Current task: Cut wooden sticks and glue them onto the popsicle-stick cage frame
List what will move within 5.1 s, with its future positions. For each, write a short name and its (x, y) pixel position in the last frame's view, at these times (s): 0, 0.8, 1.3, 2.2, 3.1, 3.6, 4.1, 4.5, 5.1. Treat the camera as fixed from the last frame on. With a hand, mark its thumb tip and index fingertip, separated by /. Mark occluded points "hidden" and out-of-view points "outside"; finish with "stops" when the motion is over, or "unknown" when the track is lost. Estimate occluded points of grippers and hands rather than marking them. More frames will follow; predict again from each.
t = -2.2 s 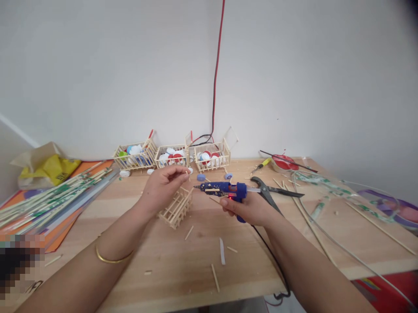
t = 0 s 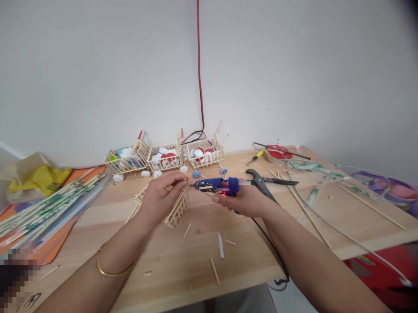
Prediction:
blue hot glue gun: (221, 186) (217, 191) (208, 208) stops
left hand: (186, 181)/(189, 181) (187, 183)/(196, 180) (186, 183)/(190, 170) (186, 190)/(186, 188) (186, 190)/(190, 190) (187, 189)/(190, 185) stops
right hand: (211, 197)/(213, 198) (215, 208)/(222, 194) (203, 184)/(197, 173) (197, 185)/(196, 187) (196, 186)/(196, 186) (196, 186)/(196, 186) (195, 186)/(196, 185) (194, 189)/(192, 178) (192, 188)/(189, 183)

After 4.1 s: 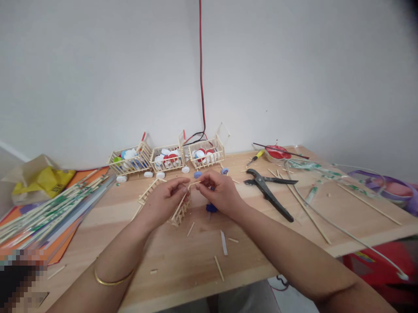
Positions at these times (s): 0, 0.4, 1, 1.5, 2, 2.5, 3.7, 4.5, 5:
left hand: (190, 188)/(192, 182) (190, 189)/(192, 180) (190, 188)/(194, 182) (189, 189)/(194, 184) (188, 189)/(193, 184) (188, 188)/(184, 170) (147, 170)/(147, 178) (190, 190)/(184, 187) (190, 189)/(184, 186)
right hand: (198, 186)/(199, 185) (197, 188)/(195, 178) (195, 188)/(192, 182) (195, 186)/(193, 181) (194, 186)/(192, 181) (195, 188)/(192, 177) (206, 186)/(203, 168) (198, 184)/(196, 185) (196, 183)/(196, 182)

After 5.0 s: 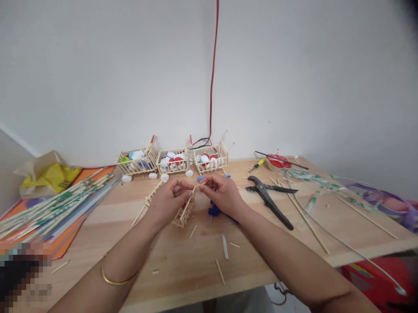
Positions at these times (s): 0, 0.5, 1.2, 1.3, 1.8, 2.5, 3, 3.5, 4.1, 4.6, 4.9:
left hand: (196, 191)/(190, 189) (196, 192)/(191, 189) (196, 192)/(191, 188) (195, 192)/(192, 188) (194, 194)/(196, 187) (194, 193)/(193, 177) (190, 191)/(185, 183) (192, 192)/(186, 193) (192, 192)/(189, 195) stops

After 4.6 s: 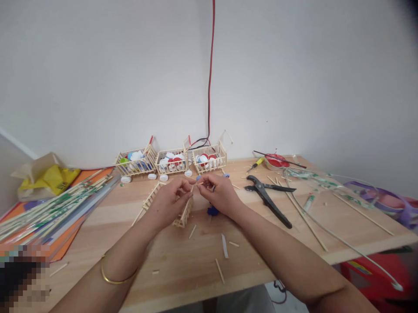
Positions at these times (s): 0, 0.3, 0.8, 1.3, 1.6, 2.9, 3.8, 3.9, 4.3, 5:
short wooden stick: (193, 231) (193, 231) (193, 231) (193, 231) (193, 231) (193, 231) (193, 231) (193, 231) (193, 234) (199, 225)
right hand: (201, 186)/(198, 186) (201, 186)/(198, 185) (201, 186)/(198, 185) (201, 187)/(197, 184) (201, 188)/(198, 182) (225, 176)/(230, 189) (205, 222)/(208, 224) (200, 229)/(195, 229) (199, 230)/(200, 232) (203, 228)/(202, 225)

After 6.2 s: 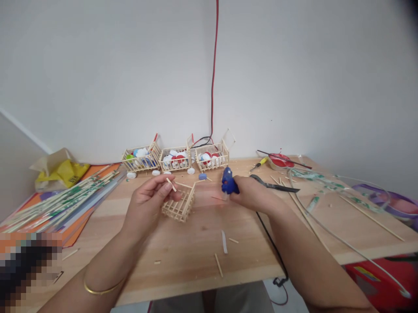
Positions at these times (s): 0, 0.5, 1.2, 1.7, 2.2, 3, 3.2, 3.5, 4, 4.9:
blue hot glue gun: (229, 183) (229, 182) (223, 191) (223, 192) (223, 193) (230, 184) (225, 190) (220, 187) stops
short wooden stick: (172, 185) (173, 186) (171, 186) (171, 187) (170, 187) (168, 185) (168, 186) (192, 201) (206, 202) (189, 211)
left hand: (173, 186)/(172, 177) (172, 185)/(170, 183) (172, 184)/(171, 186) (172, 185)/(172, 186) (172, 185)/(172, 186) (169, 186)/(169, 180) (171, 190)/(175, 186) (187, 207)/(198, 204) (185, 217)/(191, 204) (185, 215)/(183, 218)
right hand: (231, 194)/(232, 191) (218, 195)/(218, 194) (210, 211)/(220, 209) (209, 214)/(220, 210) (207, 214)/(218, 210) (230, 198)/(237, 189) (229, 192)/(233, 185) (205, 204)/(200, 201) (207, 206)/(205, 208) (196, 214)/(192, 213)

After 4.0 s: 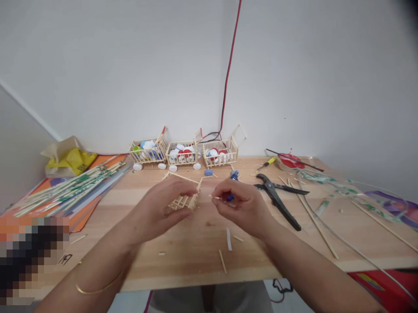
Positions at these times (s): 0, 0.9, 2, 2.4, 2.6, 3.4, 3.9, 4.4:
short wooden stick: (216, 198) (198, 206) (196, 208) stops
left hand: (193, 212)/(199, 198) (191, 209)/(189, 212) stops
right hand: (215, 202)/(213, 204) (204, 209)/(200, 208) (197, 210)/(197, 210) stops

